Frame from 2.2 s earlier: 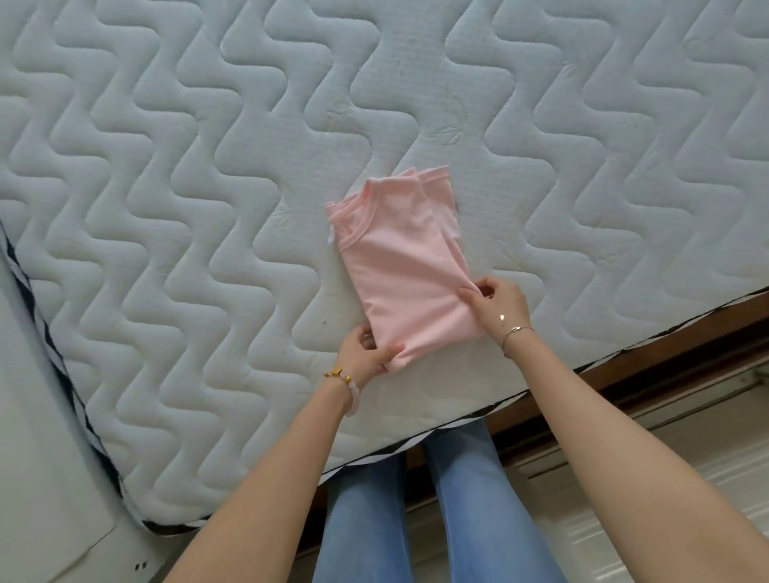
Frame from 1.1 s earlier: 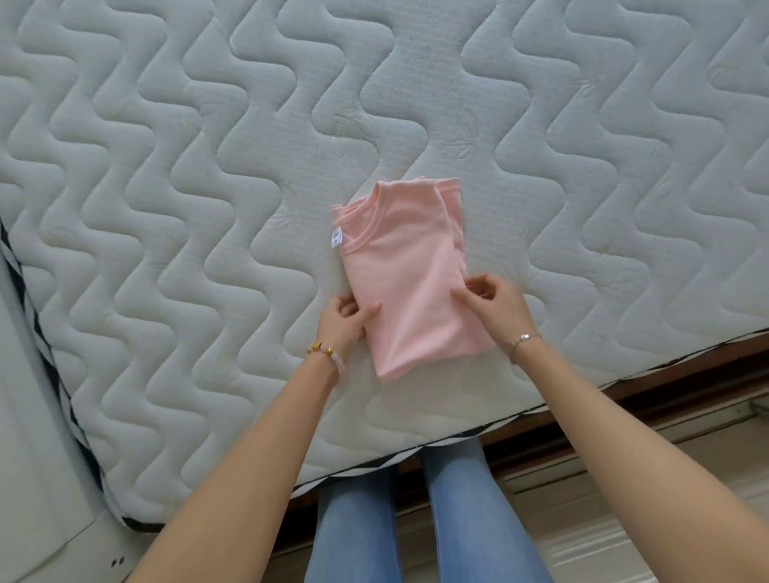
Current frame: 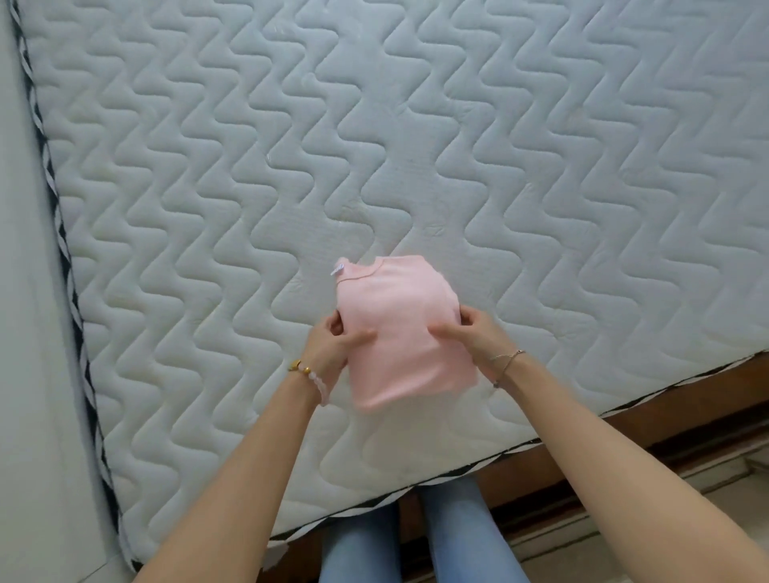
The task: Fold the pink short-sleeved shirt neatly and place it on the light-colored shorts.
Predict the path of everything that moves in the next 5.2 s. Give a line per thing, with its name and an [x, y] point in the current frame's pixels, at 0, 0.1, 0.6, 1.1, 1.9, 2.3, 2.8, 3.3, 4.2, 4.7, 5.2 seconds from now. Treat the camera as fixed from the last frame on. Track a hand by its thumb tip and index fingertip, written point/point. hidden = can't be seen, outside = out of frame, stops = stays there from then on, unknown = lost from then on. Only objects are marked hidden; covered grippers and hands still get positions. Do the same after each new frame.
pink short-sleeved shirt: [402, 331] [413, 325] [722, 331] hidden hidden hidden hidden hidden hidden outside outside
left hand: [379, 335]/[368, 312] [383, 324]/[371, 294] [633, 252]/[590, 133] unknown
right hand: [426, 330]/[430, 321] [440, 318]/[442, 305] outside unknown

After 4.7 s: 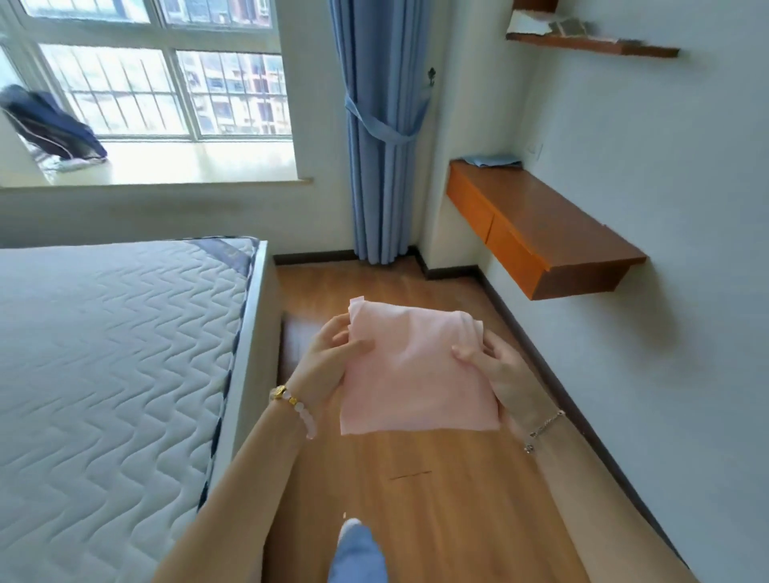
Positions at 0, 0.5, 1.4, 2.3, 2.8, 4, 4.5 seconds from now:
pink short-sleeved shirt: [416, 367] [319, 208] [273, 125] [172, 104] [80, 110] outside outside
left hand: [373, 341]/[373, 317] [295, 195]/[290, 188] [257, 117]/[251, 117] [157, 103]/[148, 98] [64, 111]/[50, 107] outside outside
right hand: [452, 343]/[449, 327] [337, 195]/[334, 188] [280, 114]/[277, 116] [172, 98]/[164, 93] [77, 99]/[68, 100] outside outside

